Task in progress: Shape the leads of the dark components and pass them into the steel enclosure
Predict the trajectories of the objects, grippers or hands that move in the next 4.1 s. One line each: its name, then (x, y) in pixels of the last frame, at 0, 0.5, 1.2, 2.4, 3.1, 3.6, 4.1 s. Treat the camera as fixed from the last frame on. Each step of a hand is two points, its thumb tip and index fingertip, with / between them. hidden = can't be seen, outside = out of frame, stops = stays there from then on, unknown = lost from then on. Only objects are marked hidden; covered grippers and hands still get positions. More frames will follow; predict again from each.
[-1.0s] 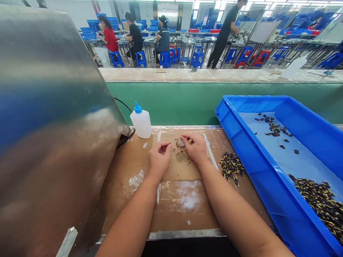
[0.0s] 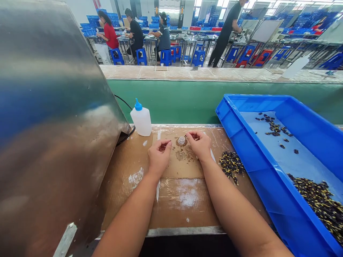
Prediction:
small dark brown plastic piece: (170, 141) (169, 142) (168, 144) (174, 144) stops
small black and yellow component: (185, 136) (190, 138) (175, 147) (177, 146) stops
right hand: (187, 134)/(187, 134) (191, 136)/(191, 136) (181, 151)/(176, 149) (182, 150)/(177, 148) (185, 147)/(181, 143) (182, 150)/(177, 151) (183, 147)/(180, 145)

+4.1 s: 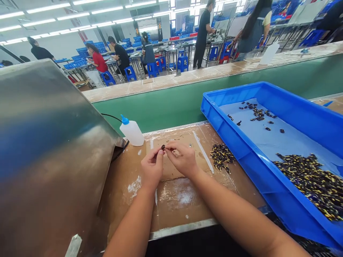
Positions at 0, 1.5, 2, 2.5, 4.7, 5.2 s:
small dark brown plastic piece: (162, 148) outside hidden hidden hidden hidden
small black and yellow component: (164, 148) outside hidden hidden hidden hidden
right hand: (168, 149)/(165, 148) outside outside outside unknown

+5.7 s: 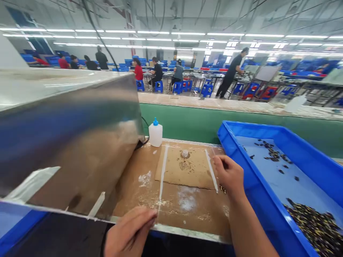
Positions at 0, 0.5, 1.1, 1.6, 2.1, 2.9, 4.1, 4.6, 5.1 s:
small dark brown plastic piece: hidden (186, 154) (178, 153) (177, 153) (177, 156) (178, 155) (177, 151) stops
small black and yellow component: hidden hidden hidden (200, 149) (187, 148) (187, 148) (183, 150) (179, 151) (179, 151)
left hand: (156, 214)/(164, 210) (185, 155)/(186, 154) (181, 153)/(177, 152) (179, 152)/(177, 153) (177, 156)/(180, 154) (178, 156)/(179, 153) (177, 152)/(175, 152) stops
right hand: (216, 157)/(213, 160) (224, 168)/(220, 166) (221, 168)/(218, 169) (200, 150)/(198, 149) (189, 147)/(188, 146) (188, 148)/(187, 147) (186, 148)/(185, 149) (181, 153)/(180, 151) (182, 153)/(180, 151)

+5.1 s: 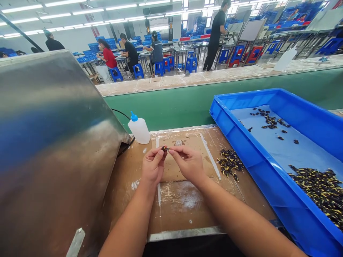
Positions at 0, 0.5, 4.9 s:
left hand: (164, 152)/(161, 149) (166, 151)/(163, 149) (174, 153)/(172, 150)
right hand: (171, 152)/(168, 149) (172, 151)/(168, 149) outside

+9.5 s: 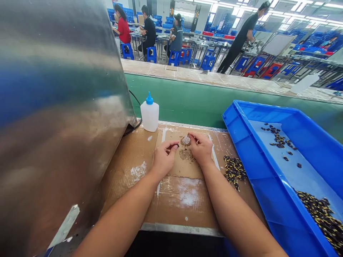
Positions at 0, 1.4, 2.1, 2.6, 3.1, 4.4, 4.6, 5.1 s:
small black and yellow component: (189, 136) (194, 137) (188, 145) (190, 144) (188, 147) (182, 148) stops
left hand: (176, 146)/(180, 143) (177, 144)/(175, 142) (175, 145)/(174, 137) (180, 149)/(180, 148) (177, 145)/(173, 143) (180, 148)/(175, 145) (180, 148)/(175, 145) (182, 150)/(178, 146)
right hand: (191, 135)/(187, 134) (196, 135)/(195, 135) (192, 143)/(189, 144) (193, 142)/(191, 143) (192, 147)/(188, 143) (186, 152)/(181, 149) stops

